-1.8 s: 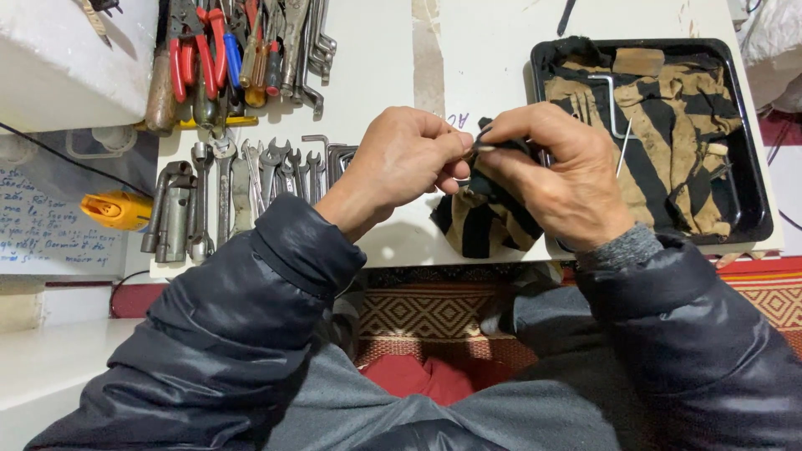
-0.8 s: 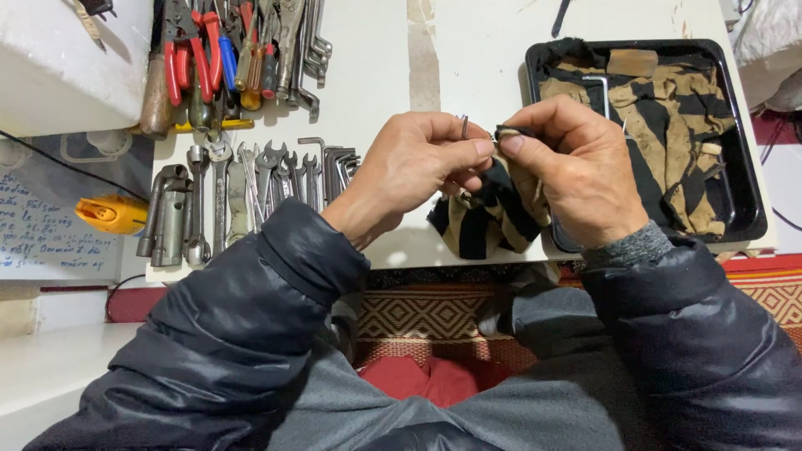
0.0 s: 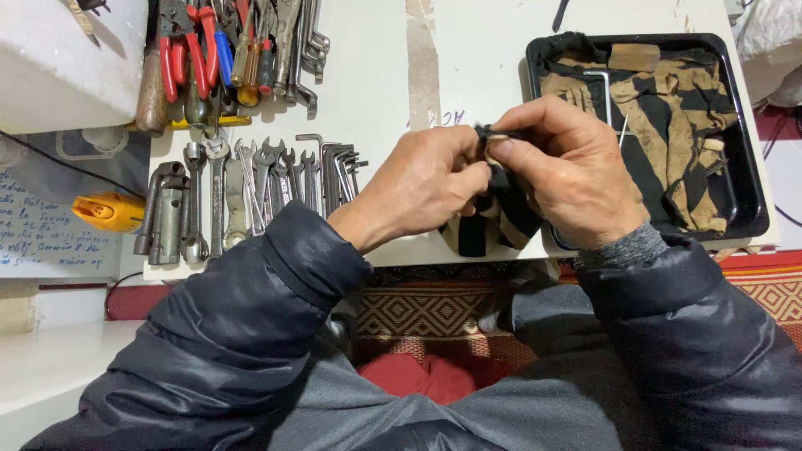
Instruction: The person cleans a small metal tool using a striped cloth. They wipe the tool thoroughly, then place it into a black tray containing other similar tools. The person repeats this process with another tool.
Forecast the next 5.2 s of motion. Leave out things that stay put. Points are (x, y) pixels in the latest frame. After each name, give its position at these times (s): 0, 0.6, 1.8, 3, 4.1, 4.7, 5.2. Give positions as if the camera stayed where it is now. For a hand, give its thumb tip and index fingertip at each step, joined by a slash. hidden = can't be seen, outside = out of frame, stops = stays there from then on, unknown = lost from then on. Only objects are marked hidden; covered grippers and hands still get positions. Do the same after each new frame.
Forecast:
black and tan striped cloth: (499, 210) (500, 194) (501, 197) (498, 199) (472, 222) (481, 172) (493, 177)
small dark hex key: (474, 136) (482, 144) (491, 146) (496, 147) (473, 115) (481, 124) (487, 132)
left hand: (479, 173)/(479, 185) (480, 170)/(472, 187) (483, 168)/(494, 165) (486, 173)/(493, 164) (479, 135)/(480, 124) (463, 161)/(486, 160) (470, 163)/(500, 142)
right hand: (500, 151)/(494, 133) (521, 136)/(522, 115) (527, 130)/(529, 110) (517, 119)/(519, 107) (484, 211)/(471, 189) (482, 135)/(483, 90) (499, 102)/(488, 116)

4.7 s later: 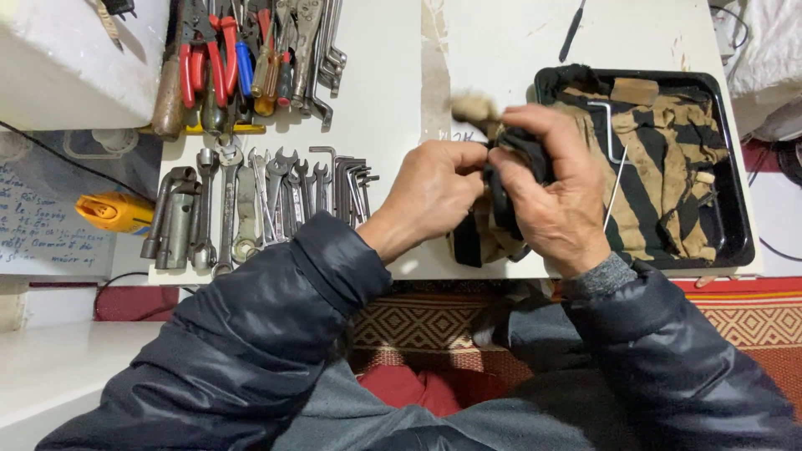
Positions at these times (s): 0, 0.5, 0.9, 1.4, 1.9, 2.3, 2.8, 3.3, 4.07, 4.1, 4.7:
black and tan striped cloth: (497, 194) (507, 198) (522, 186) (527, 195) (523, 211) (518, 204) (517, 203) (515, 216) (511, 213) (510, 212) (506, 219)
small dark hex key: (498, 148) (503, 156) (507, 162) (512, 152) (501, 151) (505, 154) (510, 157) (509, 170) (509, 158) (509, 156) (433, 142)
left hand: (479, 181)/(500, 181) (486, 184)/(515, 166) (502, 176)/(506, 164) (506, 170)/(512, 161) (499, 165)/(501, 158) (503, 182)/(519, 174) (497, 179)/(512, 173) (499, 182)/(512, 174) (496, 174)/(508, 168) (497, 174)/(508, 167) (499, 181)/(512, 170)
right hand: (500, 160)/(506, 119) (518, 130)/(506, 142) (581, 101)/(565, 121) (574, 113)/(544, 126) (550, 142)/(542, 148) (556, 142)/(522, 126) (540, 148)/(531, 134) (526, 165)/(525, 160) (524, 158)/(525, 154) (525, 158)/(526, 154) (526, 153)/(521, 158)

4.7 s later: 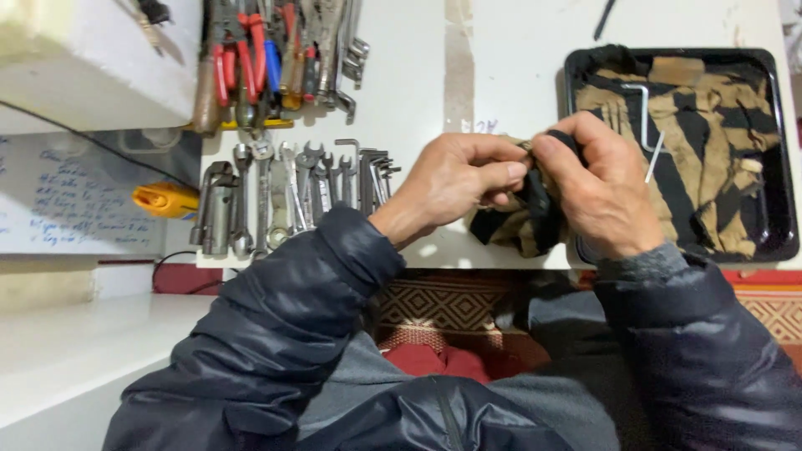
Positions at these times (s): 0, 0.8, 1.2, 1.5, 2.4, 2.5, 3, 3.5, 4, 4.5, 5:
black and tan striped cloth: (524, 210) (520, 210) (523, 209) (522, 208) (494, 192) (501, 195) (524, 194) (565, 152) (546, 186) (572, 166) (540, 182)
small dark hex key: (453, 136) (379, 122) hidden hidden hidden hidden hidden hidden hidden hidden hidden
small silver hex key: hidden (465, 147) (465, 147) (465, 147) (465, 147) (465, 147) (485, 135) (510, 120) (526, 126) (544, 132) (545, 138)
left hand: (516, 174)/(530, 162) (374, 146)/(383, 120) (362, 171)/(368, 174) (360, 169)/(352, 172) (458, 161)/(446, 167) (452, 163)/(441, 172) (446, 170)/(427, 166) (499, 143)/(497, 140) (526, 182)/(531, 186) (534, 158)/(532, 158) (531, 175)/(533, 175)
right hand: (544, 145)/(539, 151) (540, 150)/(543, 159) (549, 148)/(553, 154) (554, 146)/(556, 150) (520, 228)/(524, 216) (528, 215)/(531, 214) (559, 182)/(562, 189) (580, 134)/(578, 133) (545, 159)/(552, 124) (619, 129)/(624, 99) (545, 160)/(553, 111)

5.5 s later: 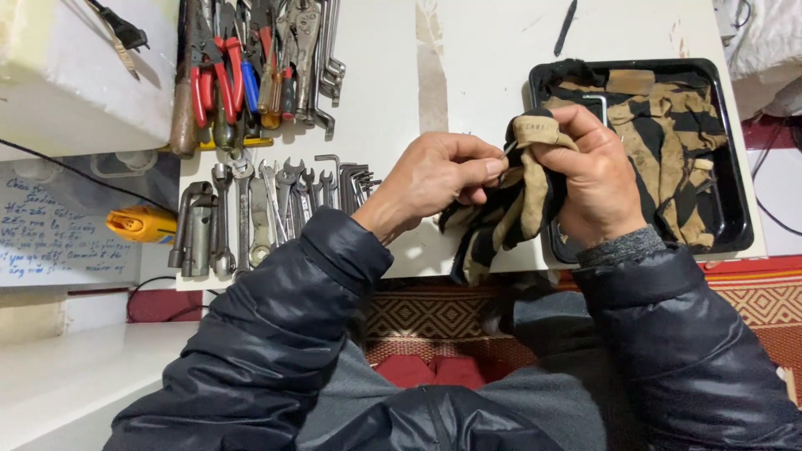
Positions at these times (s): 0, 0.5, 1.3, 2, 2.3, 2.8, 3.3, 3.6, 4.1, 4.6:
small silver hex key: (509, 149) (505, 148) (498, 147) (497, 131) (504, 162) (501, 133) (507, 131) (515, 144) (518, 157) (515, 162)
left hand: (497, 168)/(503, 162) (500, 168)/(503, 165) (496, 165)/(500, 163) (489, 152)/(495, 150) (497, 175)/(503, 173) (490, 155)/(494, 150) (494, 155)/(501, 146) (500, 167)/(504, 156) (497, 174)/(508, 162) (497, 177)/(508, 166)
right hand: (530, 146)/(538, 116) (521, 147)/(533, 110) (511, 152)/(519, 125) (538, 152)/(544, 124) (522, 156)/(524, 126) (541, 139)/(556, 111) (535, 144)/(549, 114) (543, 131)/(554, 107) (551, 136)/(551, 116) (537, 149)/(540, 127)

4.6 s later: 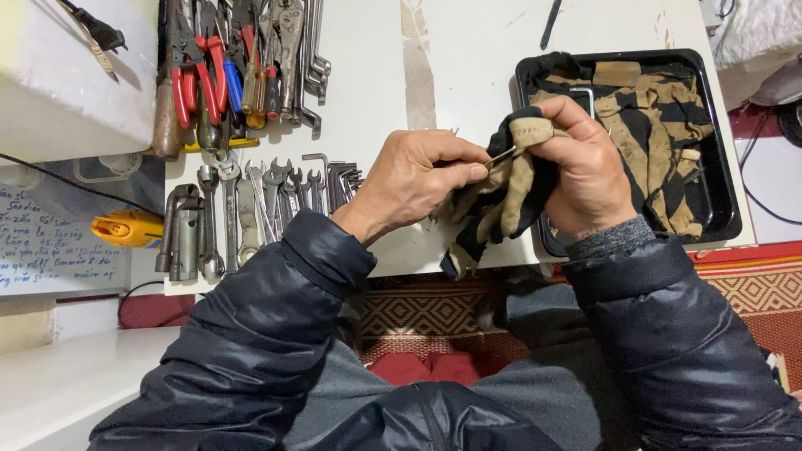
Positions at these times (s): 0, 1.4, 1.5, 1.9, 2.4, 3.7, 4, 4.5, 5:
black and tan striped cloth: (504, 185) (493, 183) (493, 183) (493, 182) (487, 187) (487, 188) (489, 182) (484, 187) (494, 167)
small silver hex key: (500, 157) (489, 133) (487, 136) (487, 128) (489, 132) hidden (480, 145) (480, 140) (481, 136)
left hand: (482, 172)/(494, 161) (475, 157)/(481, 148) (475, 159)/(481, 152) (473, 153)/(478, 145) (477, 156)/(480, 149) (475, 162)/(477, 167) (470, 160)/(473, 165) (475, 167)/(478, 171) (471, 154)/(471, 155)
right hand: (523, 143)/(525, 120) (507, 133)/(508, 118) (504, 135)/(507, 122) (508, 134)/(506, 119) (505, 143)/(499, 122) (498, 148)/(503, 122) (502, 136)/(509, 114) (491, 143)/(498, 127) (525, 113)/(524, 106)

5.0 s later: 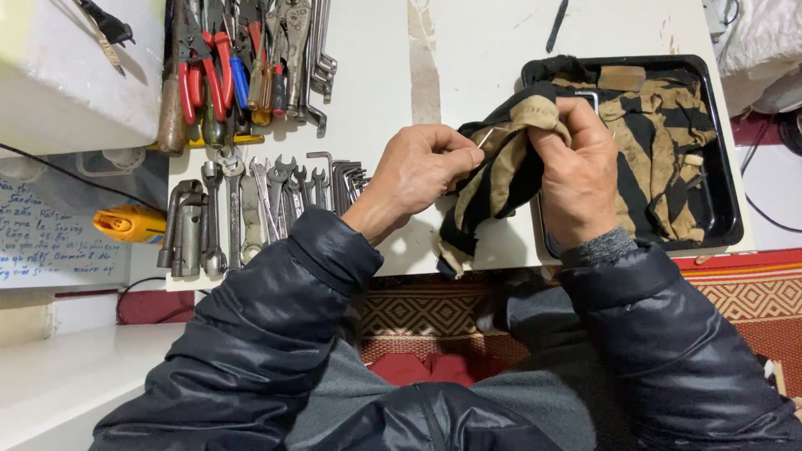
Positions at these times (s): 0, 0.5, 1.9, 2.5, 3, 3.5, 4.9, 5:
black and tan striped cloth: (499, 169) (490, 188) (495, 193) (492, 193) (486, 189) (486, 195) (483, 204) (483, 204)
left hand: (476, 155)/(475, 157) (482, 166)/(483, 164) (476, 146)/(480, 141) (483, 149)/(482, 147) (476, 157)/(476, 154) (471, 153)/(471, 150) (487, 146)/(492, 133) (485, 146)/(489, 135)
right hand: (531, 117)/(529, 109) (500, 152)/(502, 132) (526, 145)/(518, 142) (516, 151)/(511, 141) (501, 152)/(505, 132) (510, 155)/(508, 142) (498, 164)/(487, 152) (497, 165)/(487, 156)

